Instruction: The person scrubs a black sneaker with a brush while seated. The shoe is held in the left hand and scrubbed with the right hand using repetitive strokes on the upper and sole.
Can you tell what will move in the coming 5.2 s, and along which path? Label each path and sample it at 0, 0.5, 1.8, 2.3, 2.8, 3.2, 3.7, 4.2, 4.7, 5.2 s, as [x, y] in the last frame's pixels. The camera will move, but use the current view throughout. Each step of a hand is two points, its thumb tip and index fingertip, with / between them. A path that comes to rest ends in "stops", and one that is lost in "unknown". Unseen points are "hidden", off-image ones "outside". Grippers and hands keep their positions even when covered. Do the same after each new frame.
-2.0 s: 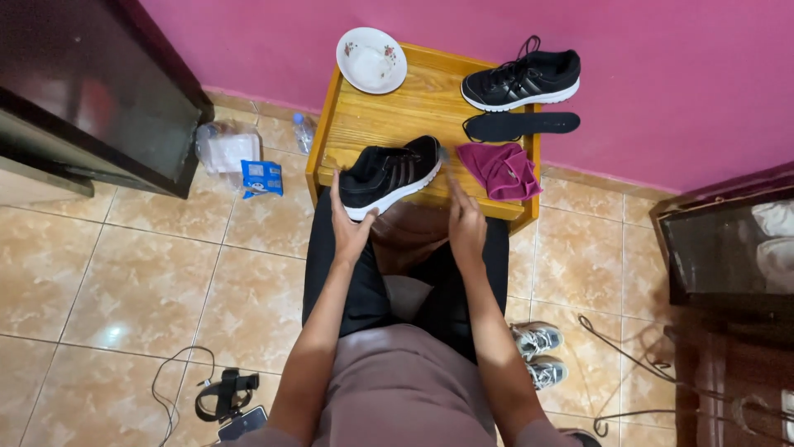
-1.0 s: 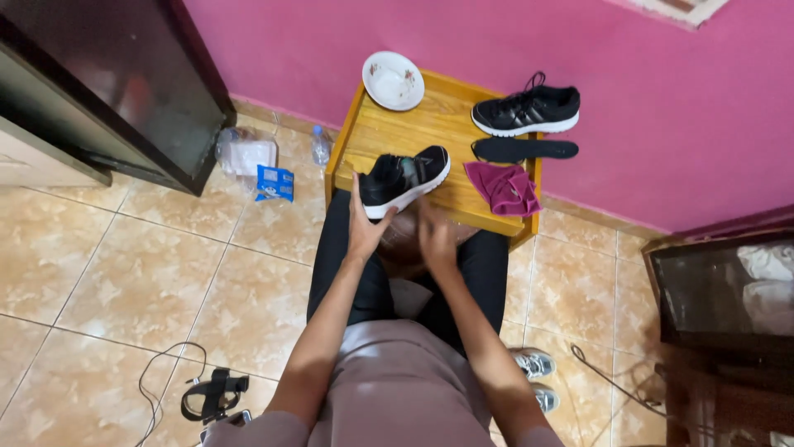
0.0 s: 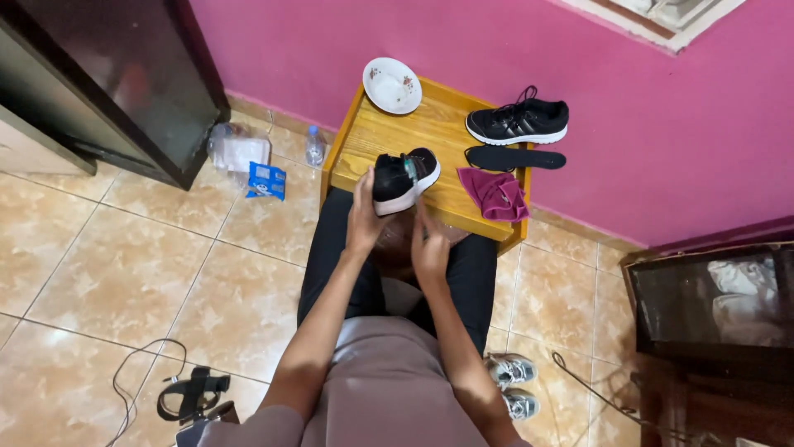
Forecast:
black sneaker with white sole: [402, 181] [415, 167] [395, 178] [396, 172] [397, 174] [402, 178] [412, 171] [422, 168] [410, 163] [400, 174]
toothbrush with teal bristles: [417, 195] [434, 173] [428, 190] [437, 185] [417, 187] [417, 194] [428, 185] [439, 186] [429, 185] [418, 193]
left hand: [400, 209]/[371, 162] [422, 194]/[408, 141] [377, 213]/[348, 165] [377, 205]/[348, 156] [378, 209]/[349, 160] [384, 213]/[363, 165] [409, 201]/[398, 146] [425, 195]/[413, 142] [410, 192]/[389, 141] [384, 213]/[356, 165]
right hand: [418, 217]/[421, 199] [432, 200]/[435, 181] [426, 214]/[425, 197] [440, 209]/[441, 189] [417, 208]/[414, 200] [417, 213]/[415, 204] [428, 209]/[430, 187] [438, 210]/[439, 189] [432, 215]/[434, 196] [419, 221]/[419, 198]

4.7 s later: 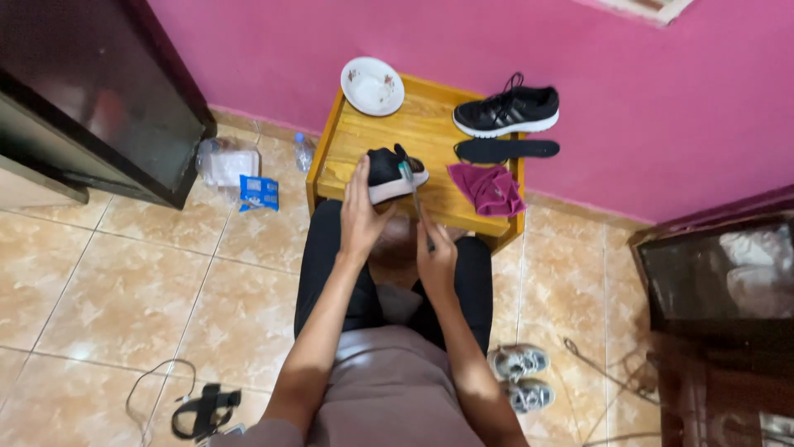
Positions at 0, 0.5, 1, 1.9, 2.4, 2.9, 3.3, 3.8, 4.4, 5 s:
black sneaker with white sole: [393, 174] [386, 184] [377, 180] [394, 190] stops
toothbrush with teal bristles: [414, 195] [406, 203] [423, 192] [439, 188] [435, 183] [436, 197] [442, 194] [443, 190] [435, 196] [432, 202]
left hand: [397, 204]/[367, 154] [374, 225]/[339, 179] [363, 220]/[327, 183] [363, 216]/[368, 190] stops
right hand: [421, 226]/[421, 206] [410, 231]/[407, 208] [424, 217]/[426, 196] [441, 207]/[441, 189] [436, 199]/[440, 182] [436, 214]/[441, 199] [441, 209]/[445, 195] [443, 201]/[443, 189] [437, 212]/[435, 197] [439, 225]/[438, 204]

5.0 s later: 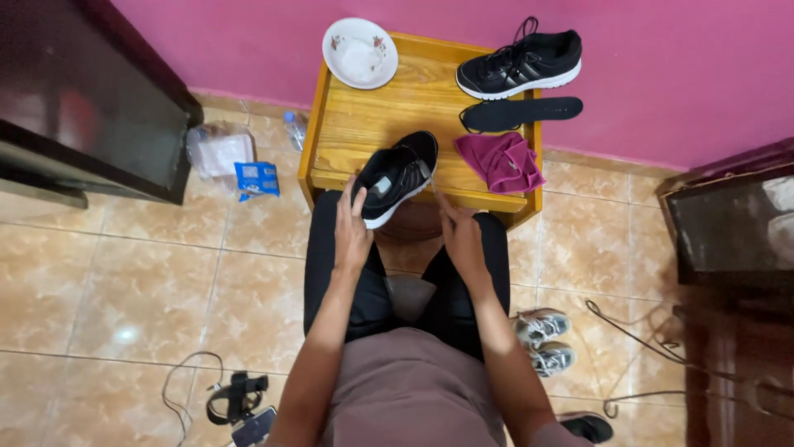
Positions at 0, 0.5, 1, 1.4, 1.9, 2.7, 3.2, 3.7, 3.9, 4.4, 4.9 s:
black sneaker with white sole: [395, 178] [391, 177] [393, 177] [392, 180] [392, 179] [382, 176] [382, 179] [386, 171] [396, 167] [406, 167] [399, 159]
toothbrush with teal bristles: [434, 189] [436, 188] [437, 181] [441, 158] [441, 158] [408, 185] [406, 194] [409, 189] [410, 183] [429, 177] [432, 179]
left hand: [363, 210]/[364, 185] [359, 211]/[363, 185] [363, 210]/[364, 185] [361, 214]/[361, 187] [364, 214]/[362, 187] [368, 220]/[331, 179] [375, 218]/[332, 178] [391, 207]/[347, 155] [404, 204]/[373, 154] [415, 208]/[391, 156] [409, 199]/[374, 147]
right hand: [444, 214]/[441, 191] [439, 209]/[440, 186] [437, 199]/[442, 178] [439, 172]/[443, 156] [440, 174]/[442, 155] [411, 206]/[409, 194] [410, 215]/[405, 192] [421, 222]/[419, 197] [425, 218]/[422, 191] [442, 214]/[435, 186] [438, 210]/[439, 187]

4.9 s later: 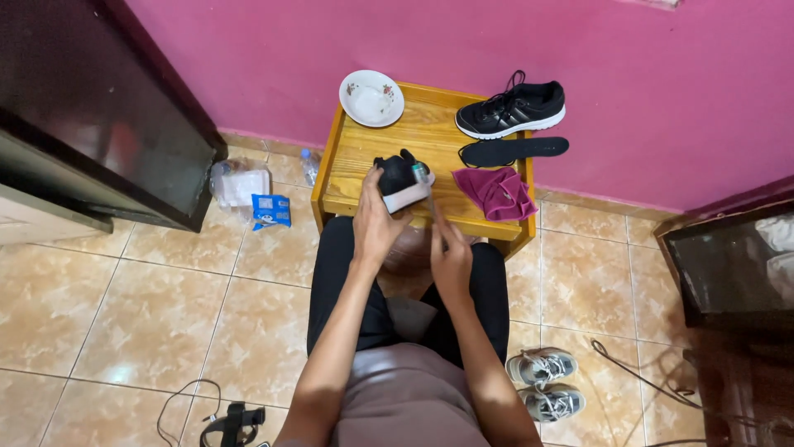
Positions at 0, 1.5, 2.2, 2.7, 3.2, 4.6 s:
black sneaker with white sole: [402, 181] [384, 196] [391, 199] [395, 200] stops
toothbrush with teal bristles: [431, 197] [429, 200] [405, 207] [435, 180] [436, 181] [438, 224]
left hand: [411, 218]/[380, 170] [365, 231]/[332, 192] [365, 237]/[348, 193] [365, 241]/[359, 199] stops
right hand: [435, 226]/[436, 205] [436, 223]/[432, 201] [411, 235]/[408, 213] [442, 199]/[437, 180] [440, 200]/[441, 182] [439, 241]/[442, 225]

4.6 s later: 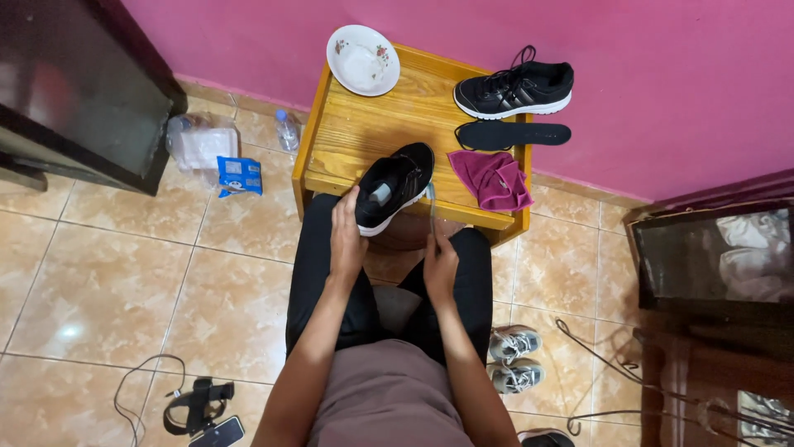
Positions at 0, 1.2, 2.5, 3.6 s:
black sneaker with white sole: [393, 187] [371, 183] [395, 191] [385, 189]
toothbrush with teal bristles: [433, 215] [407, 199] [438, 172] [418, 206]
left hand: [357, 231]/[356, 186] [366, 225]/[315, 184] [375, 229]/[359, 188] [370, 221]/[341, 188]
right hand: [432, 234]/[437, 216] [414, 227]/[413, 204] [440, 191]/[439, 170] [426, 235]/[426, 213]

